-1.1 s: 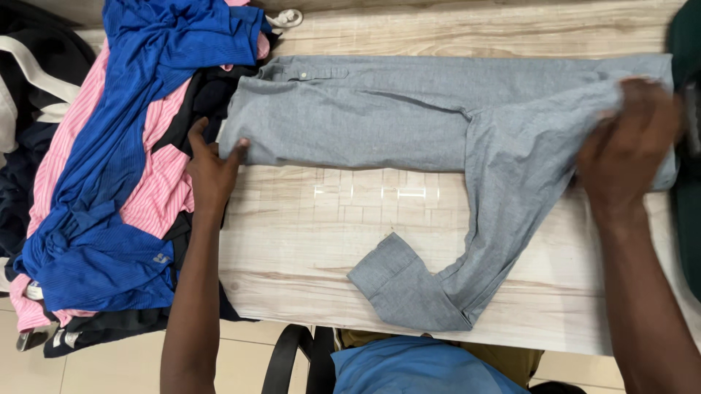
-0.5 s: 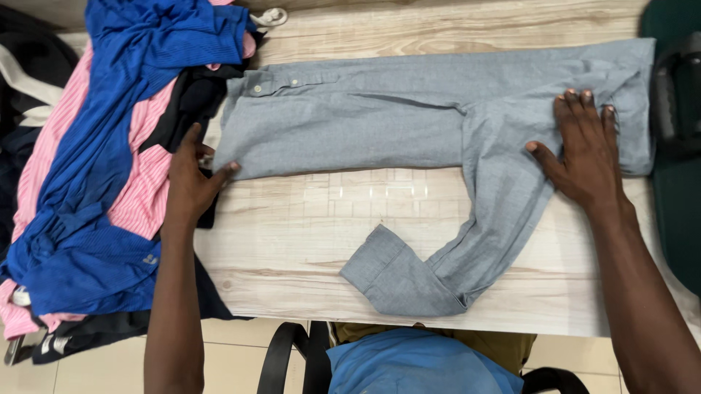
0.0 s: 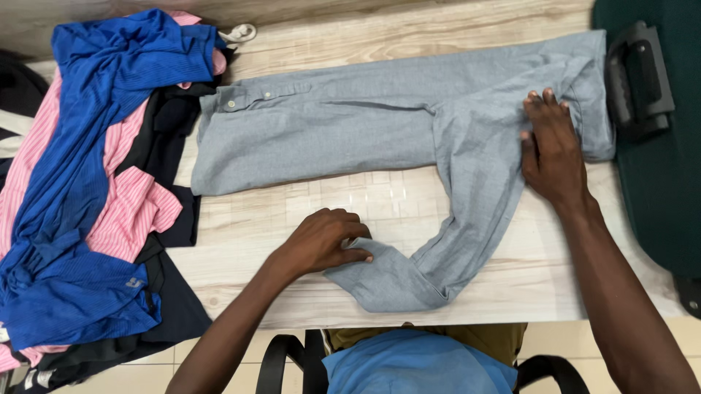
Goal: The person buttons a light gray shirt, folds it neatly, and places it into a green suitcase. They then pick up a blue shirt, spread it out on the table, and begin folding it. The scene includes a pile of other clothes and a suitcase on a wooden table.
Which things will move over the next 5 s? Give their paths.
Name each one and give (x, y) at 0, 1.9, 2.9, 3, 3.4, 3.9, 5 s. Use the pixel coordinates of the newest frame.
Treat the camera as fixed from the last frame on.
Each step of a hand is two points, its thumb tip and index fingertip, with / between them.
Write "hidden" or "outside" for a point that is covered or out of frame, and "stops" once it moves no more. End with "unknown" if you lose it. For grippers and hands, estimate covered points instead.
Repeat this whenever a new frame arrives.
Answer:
light gray button-up shirt: (416, 131) (427, 119) (401, 122) (401, 120) (410, 119) (400, 120) (403, 127)
left hand: (370, 263)/(363, 241) outside (191, 168)/(199, 159) (184, 170)/(190, 161) (222, 147)/(201, 145) (204, 129)/(191, 125) (290, 136)/(264, 101)
right hand: (528, 129)/(527, 99) (520, 79)/(554, 36) (560, 134)/(559, 134) (558, 140)/(559, 129) (541, 108)/(552, 92) (549, 97)/(559, 95) (408, 136)/(424, 80)

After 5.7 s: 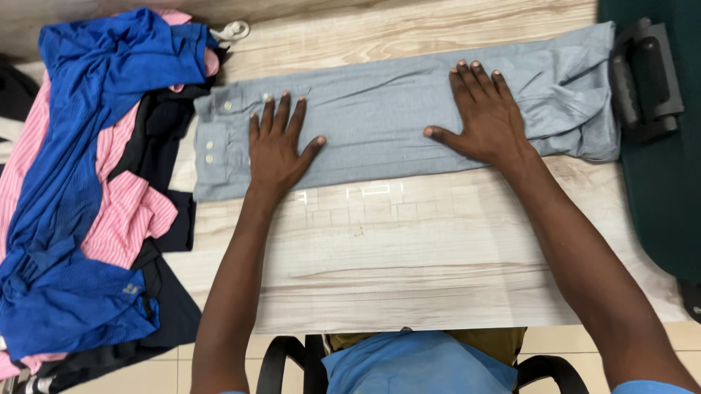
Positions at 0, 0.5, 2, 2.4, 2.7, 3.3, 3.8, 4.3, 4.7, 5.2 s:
light gray button-up shirt: (403, 118) (403, 118) (432, 127) (438, 126) (434, 126) (434, 127) (339, 146) (366, 140) (364, 142) (324, 154)
left hand: (325, 139)/(301, 99) (260, 138)/(235, 110) (296, 127)/(286, 114) (300, 128)/(295, 112) (329, 140)/(297, 108) (297, 147)/(260, 137) (208, 152)/(184, 134) (313, 144)/(280, 95) (290, 150)/(237, 132) (239, 154)/(226, 135)
right hand: (426, 131)/(458, 70) (435, 142)/(465, 82) (406, 153)/(423, 102) (406, 151)/(421, 102) (372, 161)/(381, 102) (336, 196)/(333, 141) (404, 161)/(412, 114) (369, 180)/(367, 138) (365, 193)/(361, 156) (370, 198)/(364, 159)

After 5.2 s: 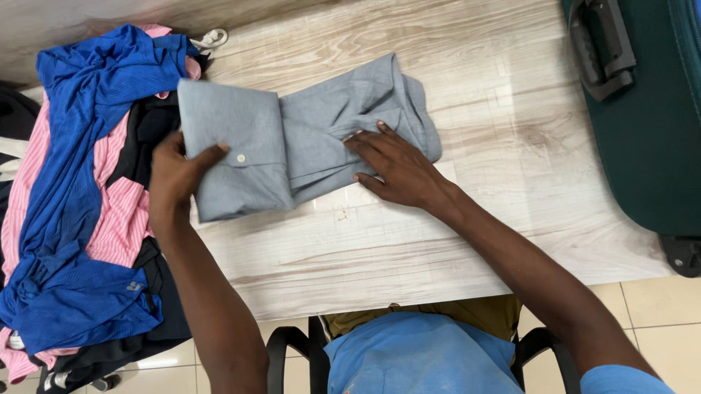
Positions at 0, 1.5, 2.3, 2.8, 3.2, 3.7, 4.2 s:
light gray button-up shirt: (307, 142) (372, 121) (372, 122) (369, 109) (422, 70) (390, 112) (392, 119)
left hand: (226, 150)/(213, 134) (347, 103)/(345, 70) (370, 128)/(346, 89) (383, 135)/(353, 98) (376, 111)/(358, 73) (349, 138)/(332, 127) (356, 146)/(334, 115)
right hand: (356, 180)/(346, 143) (371, 157)/(373, 145) (381, 116)/(439, 69) (381, 121)/(400, 93) (419, 77)/(435, 15) (391, 174)/(372, 147) (416, 161)/(453, 110)

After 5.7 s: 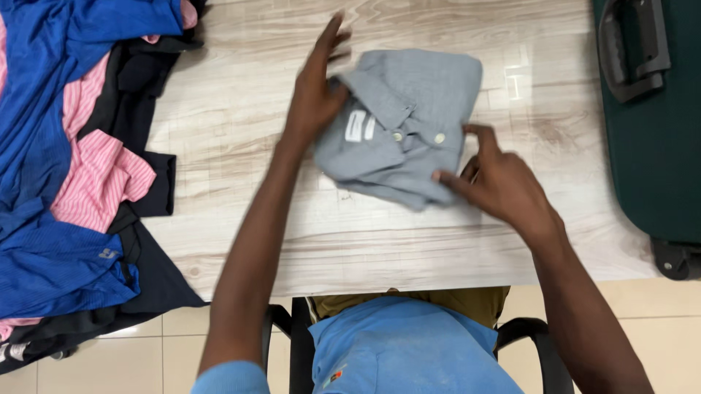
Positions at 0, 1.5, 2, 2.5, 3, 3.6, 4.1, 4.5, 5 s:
light gray button-up shirt: (400, 126) (400, 136) (400, 140) (400, 140) (401, 141) (401, 143) (401, 143) (405, 143) (398, 138)
left hand: (345, 86)/(328, 19) (347, 97)/(306, 68) (403, 174)/(394, 128) (376, 143)/(377, 113) (392, 126)/(381, 107) (375, 126)/(352, 83) (393, 162)/(369, 120) (370, 147)/(326, 126) (373, 147)/(338, 129)
right hand: (436, 179)/(465, 134) (453, 102)/(482, 62) (384, 187)/(409, 119) (407, 144)/(407, 109) (406, 134)/(408, 115) (396, 132)/(405, 86) (386, 150)/(397, 101) (441, 160)/(485, 154) (441, 145)/(472, 121)

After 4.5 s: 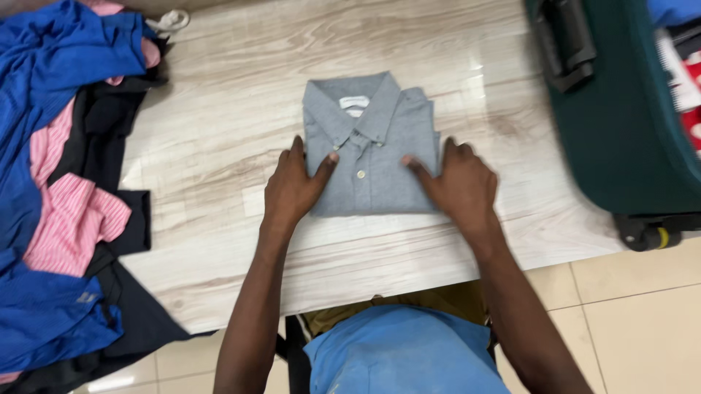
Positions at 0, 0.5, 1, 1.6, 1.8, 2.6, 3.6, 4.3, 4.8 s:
light gray button-up shirt: (370, 148) (362, 144) (398, 129) (664, 35) outside outside outside outside outside
left hand: (336, 154)/(295, 139) (339, 154)/(306, 141) (356, 126)/(341, 122) (573, 21)/outside outside outside (665, 175)/(691, 73) (645, 187)/outside (631, 166)/(689, 63)
right hand: (405, 159)/(447, 150) (404, 146)/(431, 121) (439, 125)/(463, 71) outside outside outside (685, 207)/outside (694, 216)/outside outside

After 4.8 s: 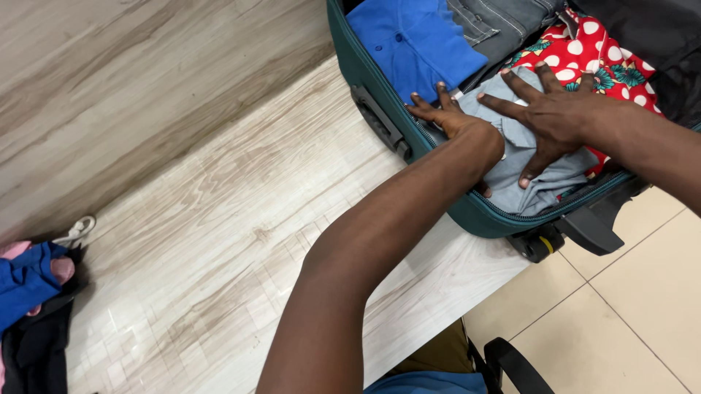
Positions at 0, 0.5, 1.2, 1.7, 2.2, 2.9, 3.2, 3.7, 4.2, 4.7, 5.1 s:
light gray button-up shirt: (524, 148) (511, 139) (511, 139) hidden hidden hidden hidden hidden hidden hidden hidden
blue t-shirt: (22, 282) (22, 282) (22, 282) (22, 282) outside (130, 366) (199, 316) (263, 265) (261, 267) (235, 219) (240, 263)
left hand: (468, 184)/(462, 101) (453, 132)/(428, 62) (232, 268)/(206, 256) (45, 369)/(12, 377) outside (266, 292)/(264, 278) (286, 285)/(287, 268) (180, 298)/(162, 286) (193, 267)/(167, 247) (67, 260)/(36, 253) (190, 351)/(184, 313)
right hand: (529, 192)/(480, 103) (461, 121)/(436, 40) (269, 256)/(246, 218) (187, 334)/(176, 281) (203, 326)/(181, 283) (192, 290)/(167, 272) (238, 242)/(227, 215) (334, 200)/(359, 177) (300, 195)/(302, 178) (287, 98)/(309, 106) (332, 248)/(312, 212)

